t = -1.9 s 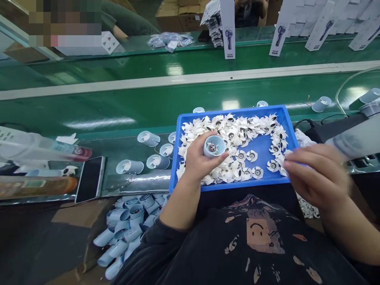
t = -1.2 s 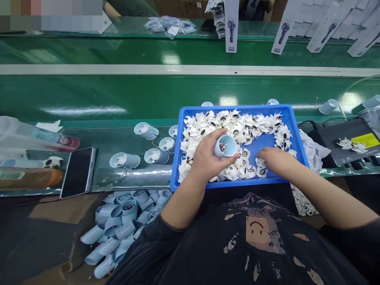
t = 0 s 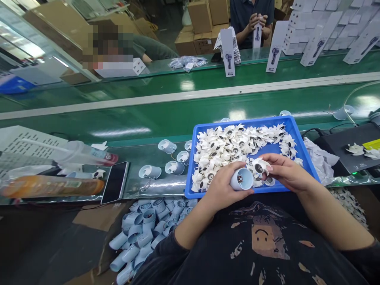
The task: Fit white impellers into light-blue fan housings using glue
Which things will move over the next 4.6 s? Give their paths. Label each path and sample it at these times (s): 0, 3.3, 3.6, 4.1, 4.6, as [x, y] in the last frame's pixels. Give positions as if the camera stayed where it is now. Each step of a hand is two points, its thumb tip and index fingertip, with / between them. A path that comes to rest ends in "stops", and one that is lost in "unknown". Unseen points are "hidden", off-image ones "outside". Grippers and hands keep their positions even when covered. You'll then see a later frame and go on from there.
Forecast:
translucent glue bottle: hidden [373, 133] outside [378, 129] [358, 145]
light-blue fan housing: [242, 179] [218, 120] stops
light-blue fan housing: hidden [258, 174] [273, 184] [270, 179] [222, 158]
left hand: [251, 191]/[246, 165] [268, 187]/[271, 161] [302, 194]/[291, 178] [286, 191]/[282, 159] [238, 162]/[226, 148]

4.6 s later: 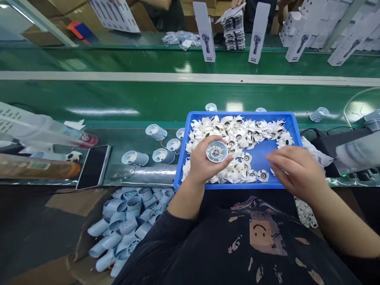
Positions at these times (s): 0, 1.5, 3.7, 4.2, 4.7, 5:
translucent glue bottle: [362, 150] [362, 150] [362, 150] [362, 150] [371, 150] [367, 155]
light-blue fan housing: [217, 151] [237, 174] [195, 110] stops
light-blue fan housing: hidden hidden hidden [126, 208] [275, 193] [279, 196]
left hand: [234, 157]/[223, 141] [244, 186]/[239, 164] [188, 191]/[184, 190] [138, 204]/[118, 197] [291, 200]/[284, 182] [296, 201]/[288, 185]

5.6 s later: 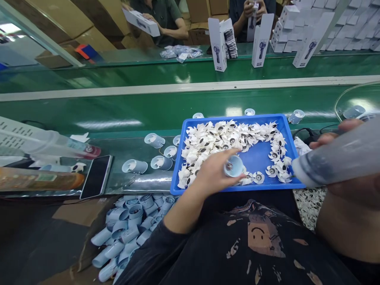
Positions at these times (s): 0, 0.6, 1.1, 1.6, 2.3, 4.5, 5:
translucent glue bottle: [344, 154] hidden hidden [325, 155] hidden hidden hidden
light-blue fan housing: [233, 166] [224, 159] [231, 160] [227, 157] [240, 179] [189, 116] [189, 116]
white impeller: hidden hidden [251, 156] [249, 158] [240, 177] hidden hidden
left hand: [246, 175]/[242, 151] [232, 163]/[223, 148] [235, 166]/[226, 149] [231, 163]/[221, 147] [244, 179]/[244, 168] [173, 196]/[168, 196] [155, 211]/[142, 198]
right hand: outside/[361, 102] [247, 169]/[244, 163] [257, 159]/[254, 160] [250, 161]/[249, 157] [240, 177]/[237, 173] unknown

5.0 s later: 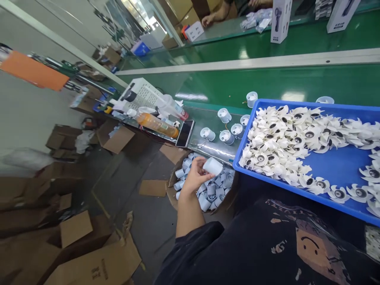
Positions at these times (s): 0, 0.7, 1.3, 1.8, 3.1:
light-blue fan housing: [213, 166] hidden outside [305, 148] [304, 180]
left hand: [215, 175]/[207, 160] outside [370, 244]/outside [297, 155]/[294, 136] [291, 187]/[301, 162]

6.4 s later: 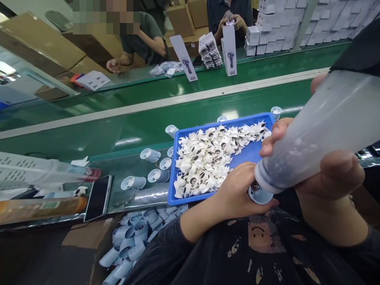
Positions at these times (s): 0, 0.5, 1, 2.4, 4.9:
translucent glue bottle: [324, 127] [325, 120] [318, 135] [318, 135] hidden
light-blue fan housing: [261, 192] [252, 179] [211, 157] [226, 185] [166, 132]
left hand: [278, 200]/[272, 180] [264, 195]/[260, 156] [226, 161]/[214, 144] [232, 195]/[231, 171] [197, 207]/[195, 204]

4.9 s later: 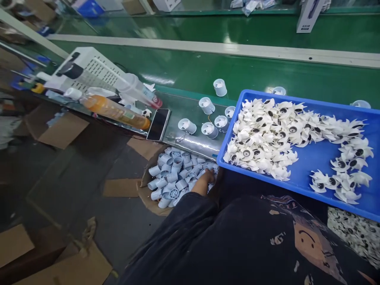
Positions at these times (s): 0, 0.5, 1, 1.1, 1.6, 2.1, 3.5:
light-blue fan housing: hidden [188, 165] [331, 207] [343, 218] [339, 216] [274, 142] [296, 188]
left hand: [221, 172]/[219, 168] [196, 168]/[184, 155] [349, 234]/[353, 201] [373, 243]/[363, 212] [358, 233]/[356, 204] [291, 154]/[284, 132] [307, 190]/[316, 180]

